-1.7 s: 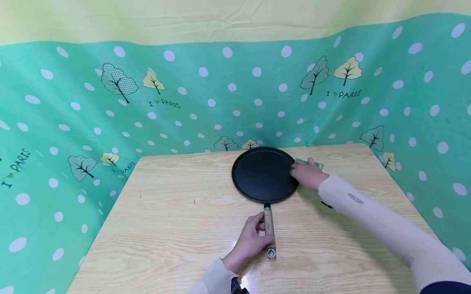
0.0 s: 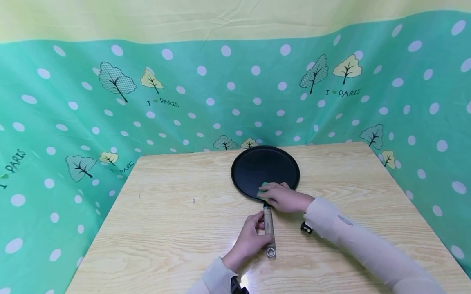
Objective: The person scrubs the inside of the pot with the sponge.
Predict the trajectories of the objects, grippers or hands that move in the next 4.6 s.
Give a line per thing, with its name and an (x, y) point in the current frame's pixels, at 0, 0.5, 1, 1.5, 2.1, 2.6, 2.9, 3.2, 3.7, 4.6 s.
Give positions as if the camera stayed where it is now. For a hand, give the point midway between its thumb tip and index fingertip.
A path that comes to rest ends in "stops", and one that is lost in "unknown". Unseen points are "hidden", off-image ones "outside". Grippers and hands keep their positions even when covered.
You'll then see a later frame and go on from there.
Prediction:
green scouring sponge: (266, 189) (256, 186) (245, 183) (240, 175) (240, 164) (247, 156) (254, 155) (261, 154) (271, 156) (286, 170)
right hand: (261, 199) (248, 196) (238, 189) (234, 181) (234, 167) (242, 159) (249, 157) (257, 156) (267, 158) (283, 173)

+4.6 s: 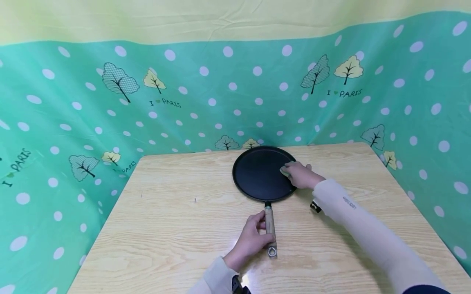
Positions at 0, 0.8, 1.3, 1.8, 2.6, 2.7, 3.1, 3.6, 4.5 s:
green scouring sponge: (287, 170) (287, 184) (274, 189) (260, 188) (247, 184) (245, 183) (241, 178) (239, 174) (242, 161)
right hand: (284, 173) (282, 192) (269, 199) (253, 197) (240, 189) (238, 187) (236, 183) (234, 176) (238, 162)

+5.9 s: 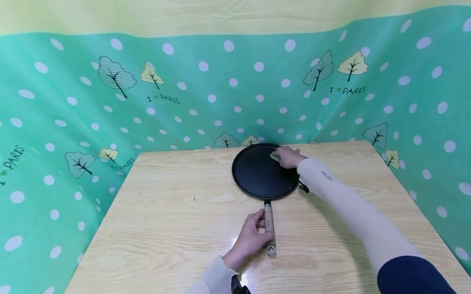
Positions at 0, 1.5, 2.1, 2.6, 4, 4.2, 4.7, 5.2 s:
green scouring sponge: (277, 155) (287, 178) (276, 183) (262, 183) (253, 159) (256, 157) (269, 157) (280, 162)
right hand: (274, 156) (281, 185) (270, 192) (255, 191) (249, 160) (253, 158) (267, 158) (277, 164)

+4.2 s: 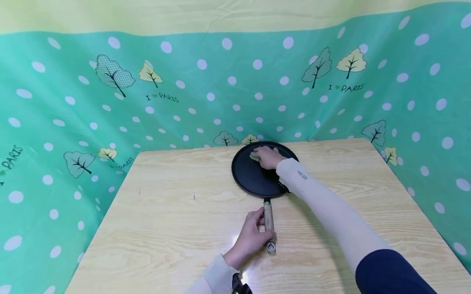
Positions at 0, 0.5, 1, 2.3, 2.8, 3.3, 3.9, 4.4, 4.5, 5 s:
green scouring sponge: (255, 155) (268, 155) (280, 160) (277, 177) (260, 177) (247, 170) (251, 156) (265, 153) (267, 154) (277, 158)
right hand: (253, 156) (266, 156) (276, 162) (271, 186) (253, 186) (242, 173) (248, 158) (263, 154) (265, 155) (274, 160)

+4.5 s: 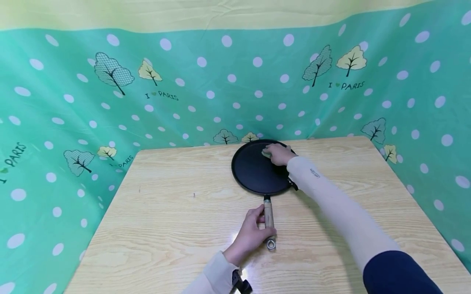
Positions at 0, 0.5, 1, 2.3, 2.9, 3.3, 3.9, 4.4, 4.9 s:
green scouring sponge: (267, 152) (277, 157) (283, 164) (264, 176) (251, 169) (252, 161) (264, 157) (274, 162) (277, 170)
right hand: (265, 153) (274, 158) (278, 169) (258, 184) (248, 173) (248, 163) (262, 159) (272, 164) (273, 175)

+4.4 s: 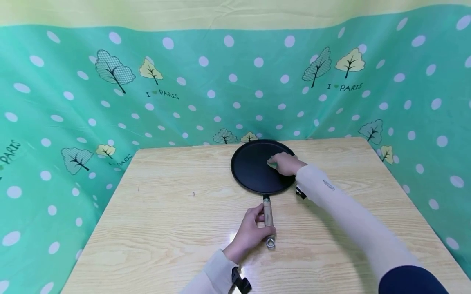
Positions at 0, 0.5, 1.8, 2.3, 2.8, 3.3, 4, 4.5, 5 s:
green scouring sponge: (273, 162) (276, 170) (254, 162) (264, 156) (277, 164) (275, 172) (260, 171) (250, 162) (251, 152)
right hand: (271, 164) (273, 174) (251, 163) (262, 158) (273, 167) (271, 178) (255, 177) (244, 168) (245, 157)

